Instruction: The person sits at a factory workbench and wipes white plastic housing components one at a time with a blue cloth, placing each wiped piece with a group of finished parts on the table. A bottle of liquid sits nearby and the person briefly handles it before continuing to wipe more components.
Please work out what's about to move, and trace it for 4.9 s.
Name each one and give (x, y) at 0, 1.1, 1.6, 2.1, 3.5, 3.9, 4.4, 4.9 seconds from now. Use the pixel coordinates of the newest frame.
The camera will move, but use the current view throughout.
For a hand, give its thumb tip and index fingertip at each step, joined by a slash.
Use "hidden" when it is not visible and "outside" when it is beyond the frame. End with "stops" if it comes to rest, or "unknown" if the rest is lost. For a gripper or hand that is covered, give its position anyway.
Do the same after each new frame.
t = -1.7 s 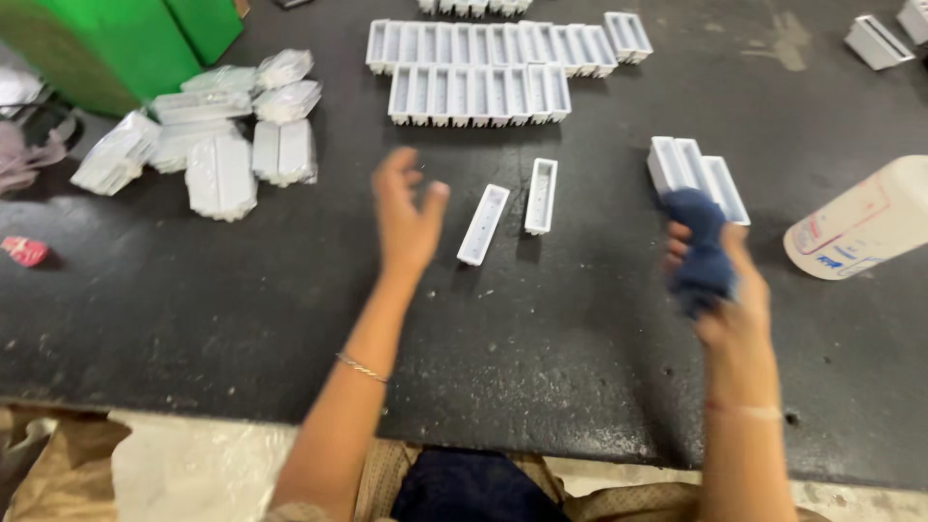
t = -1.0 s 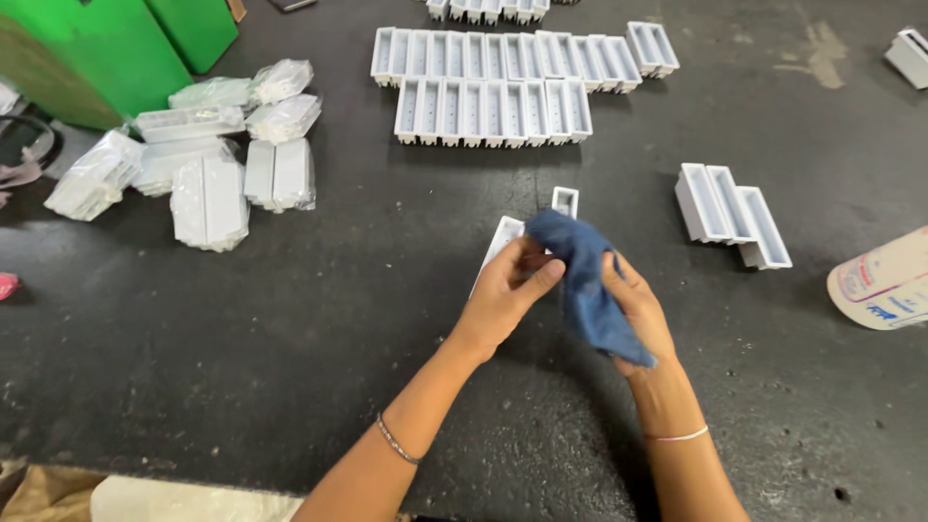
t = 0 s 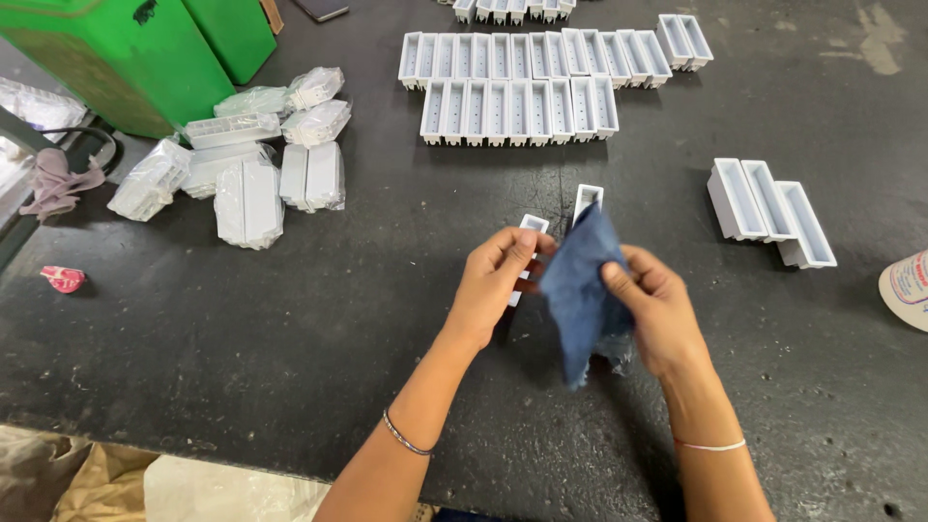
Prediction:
blue denim cloth: (584, 294) (569, 260) (574, 282) (581, 287) (701, 277) outside outside outside
white plastic thinner bottle: (908, 290) (908, 290) (908, 290) (908, 290) (908, 290) outside outside outside
left hand: (534, 240)/(547, 250) (555, 243)/(562, 232) (532, 232)/(552, 230) (534, 236)/(555, 233) (471, 230)/(471, 217) (479, 229)/(479, 217) (489, 228)/(490, 218) (474, 224)/(478, 218)
right hand: (607, 270)/(595, 257) (571, 306)/(569, 273) (620, 270)/(653, 235) (638, 255)/(642, 232) (724, 241)/(733, 228) outside outside (773, 128)/(774, 168)

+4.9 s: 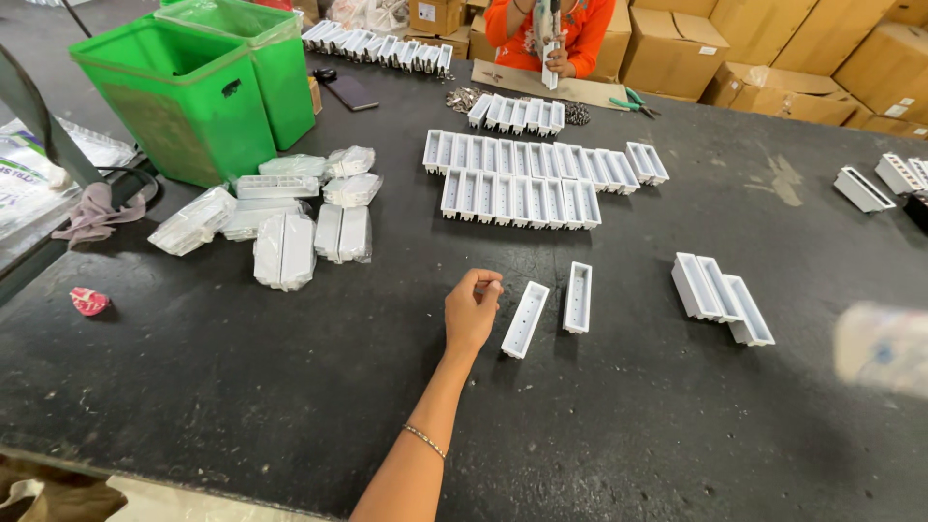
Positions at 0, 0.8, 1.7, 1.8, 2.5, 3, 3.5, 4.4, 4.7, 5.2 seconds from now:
blue denim cloth: outside outside (642, 333) (650, 339) (718, 337) (718, 342) (652, 343) (650, 382) (637, 362) (636, 348)
white plastic thinner bottle: (884, 349) (871, 369) (868, 377) stops
white plastic housing: (577, 297) (577, 297) (577, 297) (577, 297) (629, 293) (656, 297) (681, 300) stops
left hand: (495, 283)/(497, 278) (484, 283)/(486, 278) (528, 282)/(519, 281) (532, 282)/(524, 276) (646, 328)/(643, 317) (680, 327)/(673, 314) (647, 329)/(642, 323) (641, 333)/(644, 333) (631, 324)/(625, 331) (621, 308)/(606, 316)
right hand: (734, 232)/(735, 262) outside (673, 297)/(630, 307) (683, 302)/(647, 311) (758, 316)/(711, 293) (745, 314)/(708, 306) (672, 311)/(662, 321) (678, 364)/(625, 321) (643, 373)/(625, 334) (657, 327)/(655, 338)

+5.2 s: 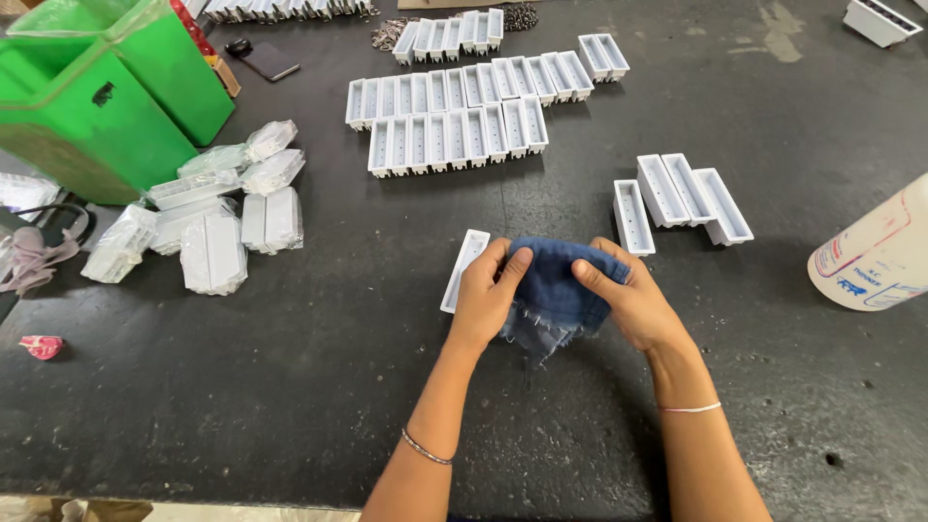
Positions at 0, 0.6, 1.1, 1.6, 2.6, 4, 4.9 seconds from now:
blue denim cloth: (557, 290) (563, 272) (586, 265) (561, 286) (487, 292) (571, 282) (548, 280)
white plastic housing: (463, 270) (463, 270) (480, 250) (508, 275) (498, 268) (508, 283) (513, 278)
left hand: (530, 250)/(524, 259) (546, 263)/(524, 225) (493, 239)/(490, 230) (495, 257)/(488, 239) (470, 252)/(469, 233) (492, 269)/(500, 260) (525, 287)/(519, 265)
right hand: (574, 262)/(580, 273) (584, 244)/(566, 250) (590, 253)/(587, 246) (553, 266)/(565, 233) (476, 276)/(479, 261) (559, 260)/(564, 241) (535, 276)/(534, 255)

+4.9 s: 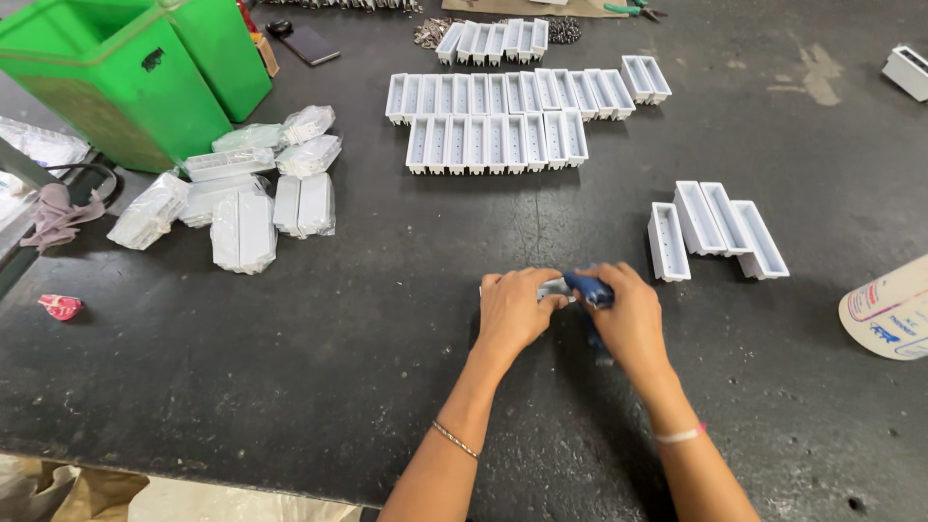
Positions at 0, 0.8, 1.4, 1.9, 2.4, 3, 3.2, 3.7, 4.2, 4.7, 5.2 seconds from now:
blue denim cloth: (590, 297) (570, 319) (539, 276) (627, 314) (629, 302) (599, 298) (590, 277) (678, 302) (762, 308) (790, 315) (787, 314)
white plastic housing: (542, 290) (526, 285) (524, 282) (537, 274) (554, 279) (548, 283) (550, 283) (544, 288) (558, 287) (556, 279) (556, 272)
left hand: (564, 301)/(559, 279) (517, 265)/(503, 238) (516, 260)/(506, 236) (559, 291)/(522, 241) (568, 291)/(563, 268) (568, 295)/(554, 252) (564, 293)/(548, 247) (521, 312)/(512, 265) (528, 285)/(525, 267) (529, 285)/(513, 265) (528, 283)/(509, 263)
right hand: (577, 292)/(578, 270) (561, 325)/(559, 298) (549, 280)/(534, 260) (611, 303)/(620, 281) (617, 288)/(627, 264) (599, 293)/(591, 268) (596, 281)/(588, 259) (665, 280)/(677, 268) (772, 280)/(791, 271) (809, 288)/(814, 284) (807, 289)/(816, 283)

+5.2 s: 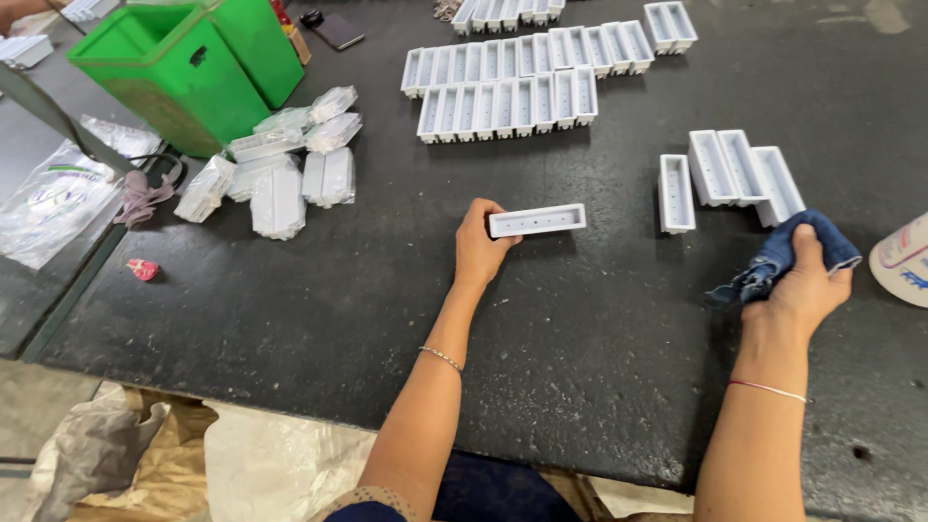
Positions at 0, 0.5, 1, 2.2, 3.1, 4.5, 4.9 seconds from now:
blue denim cloth: (783, 257) (762, 252) (757, 239) (712, 244) (685, 232) (565, 251) (614, 238)
white plastic housing: (536, 220) (589, 152) (618, 107) hidden (591, 84) stops
white plastic housing: (676, 193) (676, 193) (676, 193) (631, 189) (562, 262) (581, 253) (585, 250)
left hand: (519, 234)/(499, 216) (594, 188)/(587, 166) (629, 143)/(630, 127) (632, 207)/(614, 212) (547, 298)/(537, 247) (544, 282)/(529, 259) (547, 280)/(532, 259)
right hand: (804, 228)/(815, 222) (786, 223)/(795, 218) (774, 211)/(783, 202) (747, 226)/(751, 221) (681, 210)/(700, 204) (576, 266)/(561, 235) (607, 220)/(613, 203)

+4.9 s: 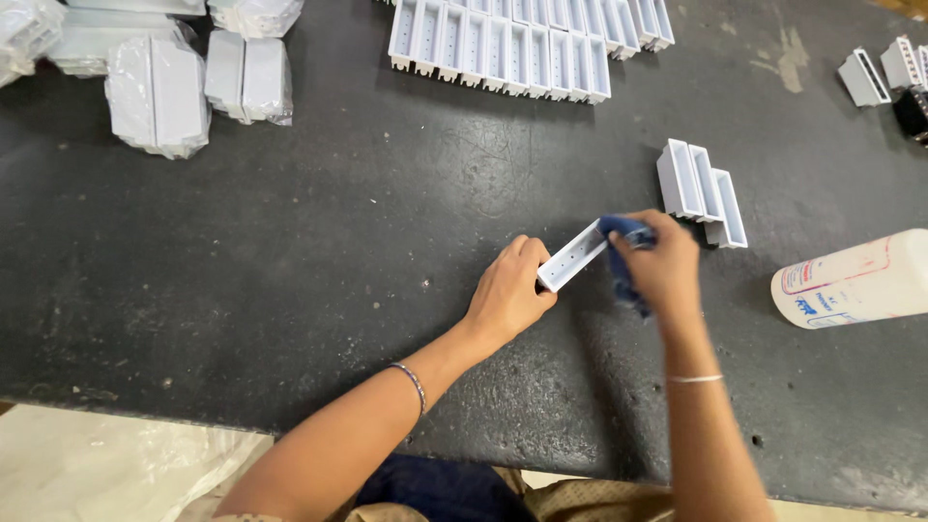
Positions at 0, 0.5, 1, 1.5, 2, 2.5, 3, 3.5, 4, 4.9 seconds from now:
blue denim cloth: (624, 254) (569, 266) (564, 280) (578, 291) (639, 249) (615, 239) (632, 295) (624, 279) (619, 292) (587, 310)
left hand: (549, 287)/(541, 263) (551, 286)/(540, 212) (549, 286)/(534, 201) (548, 282)/(539, 206) (551, 288)/(545, 219) (552, 287)/(556, 237) (559, 283)/(563, 235) (587, 282)/(589, 243) (586, 282)/(590, 243) (562, 260)/(557, 221)
right hand: (621, 234)/(629, 217) (579, 270)/(570, 238) (575, 290)/(555, 254) (600, 312)/(583, 269) (637, 272)/(624, 233) (625, 246)/(617, 213) (627, 275)/(630, 258) (610, 265)/(624, 243) (609, 276)/(622, 255) (580, 299)/(595, 275)

